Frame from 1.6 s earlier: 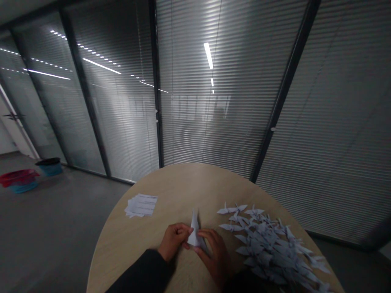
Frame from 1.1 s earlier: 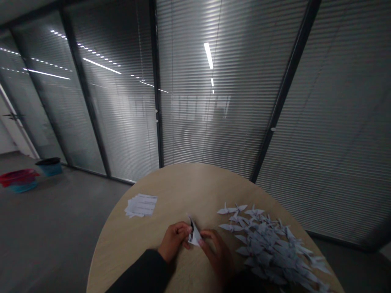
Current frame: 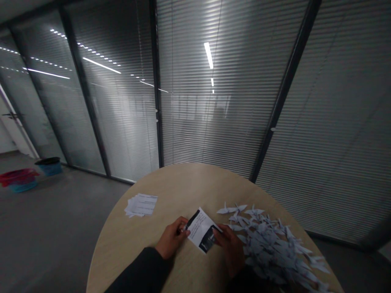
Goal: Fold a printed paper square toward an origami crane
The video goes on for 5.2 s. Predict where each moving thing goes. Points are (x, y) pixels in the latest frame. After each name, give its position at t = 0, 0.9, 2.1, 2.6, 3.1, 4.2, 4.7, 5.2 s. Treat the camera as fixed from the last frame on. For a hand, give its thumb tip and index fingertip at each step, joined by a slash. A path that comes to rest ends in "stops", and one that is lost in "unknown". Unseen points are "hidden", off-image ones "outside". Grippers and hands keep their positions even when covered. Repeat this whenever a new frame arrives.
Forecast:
printed paper square: (202, 230) (202, 237) (200, 242) (195, 251) (192, 250) (183, 236) (184, 237) (187, 234)
left hand: (191, 229)/(191, 228) (188, 222)/(193, 228) (195, 233)/(195, 232) (195, 230)/(192, 232) (191, 223)/(187, 230) (177, 212)/(177, 220) (175, 211)/(173, 224) (177, 209)/(183, 215)
right hand: (214, 229)/(213, 227) (217, 230)/(213, 228) (202, 240)/(200, 239) (198, 242)/(197, 246) (198, 241)/(197, 250) (203, 238)/(202, 253) (205, 237)/(205, 252) (207, 232)/(206, 246)

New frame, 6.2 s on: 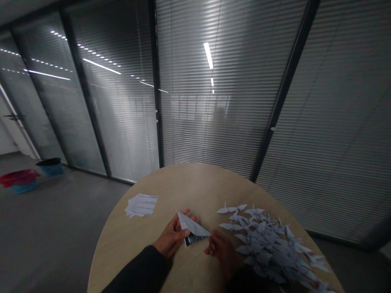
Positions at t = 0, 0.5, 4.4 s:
printed paper square: (193, 230) (191, 234) (203, 236)
left hand: (189, 233)/(189, 212) (191, 224)/(193, 225) (186, 217)/(186, 227)
right hand: (210, 229)/(210, 242) (206, 233)/(202, 239) (221, 236)/(219, 231)

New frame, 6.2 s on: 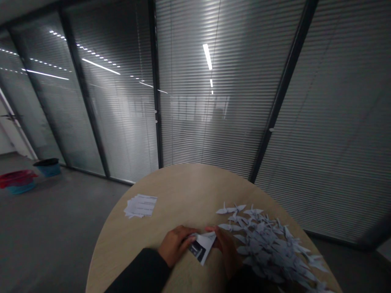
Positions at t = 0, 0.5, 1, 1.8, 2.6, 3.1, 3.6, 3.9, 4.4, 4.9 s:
printed paper square: (203, 246) (197, 237) (195, 240) (197, 244) (195, 249) (189, 247) (187, 248) stops
left hand: (195, 238)/(200, 234) (192, 230)/(194, 238) (194, 231)/(196, 234) (196, 237)/(198, 236) (193, 230)/(197, 237) (188, 224)/(190, 237) (187, 225)/(190, 234) (187, 226)/(190, 233) (186, 227)/(190, 231) (189, 229)/(189, 237)
right hand: (217, 227)/(207, 229) (202, 238)/(199, 231) (202, 241)/(201, 233) (203, 238)/(203, 228) (202, 237)/(198, 230) (203, 243)/(194, 237) (200, 248)/(190, 244) (200, 248)/(189, 245) stops

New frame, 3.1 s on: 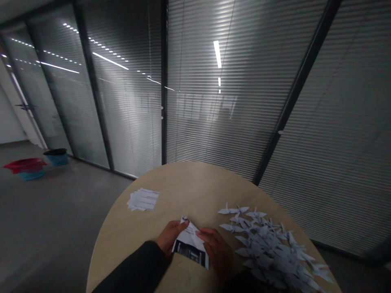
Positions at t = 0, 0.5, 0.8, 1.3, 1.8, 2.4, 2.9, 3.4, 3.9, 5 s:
printed paper square: (191, 243) (189, 245) (189, 245) (189, 245) (188, 244) (194, 248) (195, 252) (195, 251) (196, 253) (192, 250)
left hand: (191, 221)/(192, 234) (190, 221)/(192, 231) (190, 223)/(192, 230) (189, 223)/(192, 228) (192, 226)/(191, 234) (197, 230)/(198, 234) (197, 226)/(194, 231) (196, 224)/(193, 232) (196, 224)/(194, 231) (187, 216)/(182, 228)
right hand: (206, 241)/(196, 235) (202, 245)/(191, 240) (202, 246)/(191, 241) (201, 247)/(190, 242) (203, 248)/(189, 242) (199, 239)/(197, 241) (198, 239)/(198, 246) (198, 241)/(199, 247) (198, 239)/(198, 247) (198, 242)/(198, 250)

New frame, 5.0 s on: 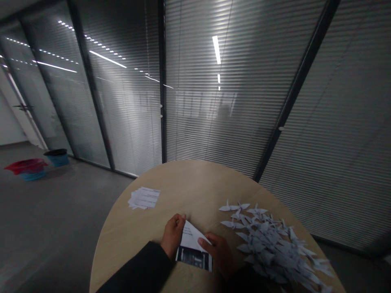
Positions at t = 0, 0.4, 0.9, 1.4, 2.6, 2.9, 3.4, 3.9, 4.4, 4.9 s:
printed paper square: (194, 247) (193, 247) (194, 248) (196, 247) (195, 248) (195, 247) (198, 256) (193, 245) (193, 243) (190, 232)
left hand: (188, 214)/(183, 225) (187, 214)/(183, 226) (186, 213)/(183, 227) (201, 230)/(191, 230) (193, 218)/(194, 229) (199, 226)/(194, 233) (203, 232)/(197, 239) (197, 222)/(191, 230) (194, 219)/(189, 227) (188, 212)/(185, 219)
right hand: (199, 239)/(199, 247) (198, 241)/(199, 248) (198, 242)/(197, 248) (200, 239)/(200, 246) (200, 241)/(199, 247) (199, 239)/(199, 244) (200, 238)/(200, 245) (201, 235)/(200, 243) (202, 234)/(199, 241) (205, 228)/(204, 224)

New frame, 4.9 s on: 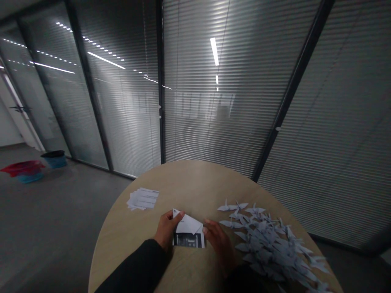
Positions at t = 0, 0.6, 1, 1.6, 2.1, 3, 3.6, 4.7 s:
printed paper square: (188, 231) (199, 237) (201, 238) (195, 252) (190, 231) (194, 230) (196, 233) (197, 235)
left hand: (186, 212)/(183, 219) (190, 219)/(189, 227) (189, 218)/(193, 230) (197, 238)/(196, 248) (191, 225)/(192, 231) (195, 233)/(198, 235) (199, 238)/(201, 241) (199, 240)/(202, 243)
right hand: (203, 227)/(202, 224) (208, 226)/(207, 233) (212, 225)/(209, 228) (203, 234)/(200, 230) (205, 237)/(196, 231) (200, 239)/(202, 241) (202, 240)/(205, 242) (201, 237)/(206, 219)

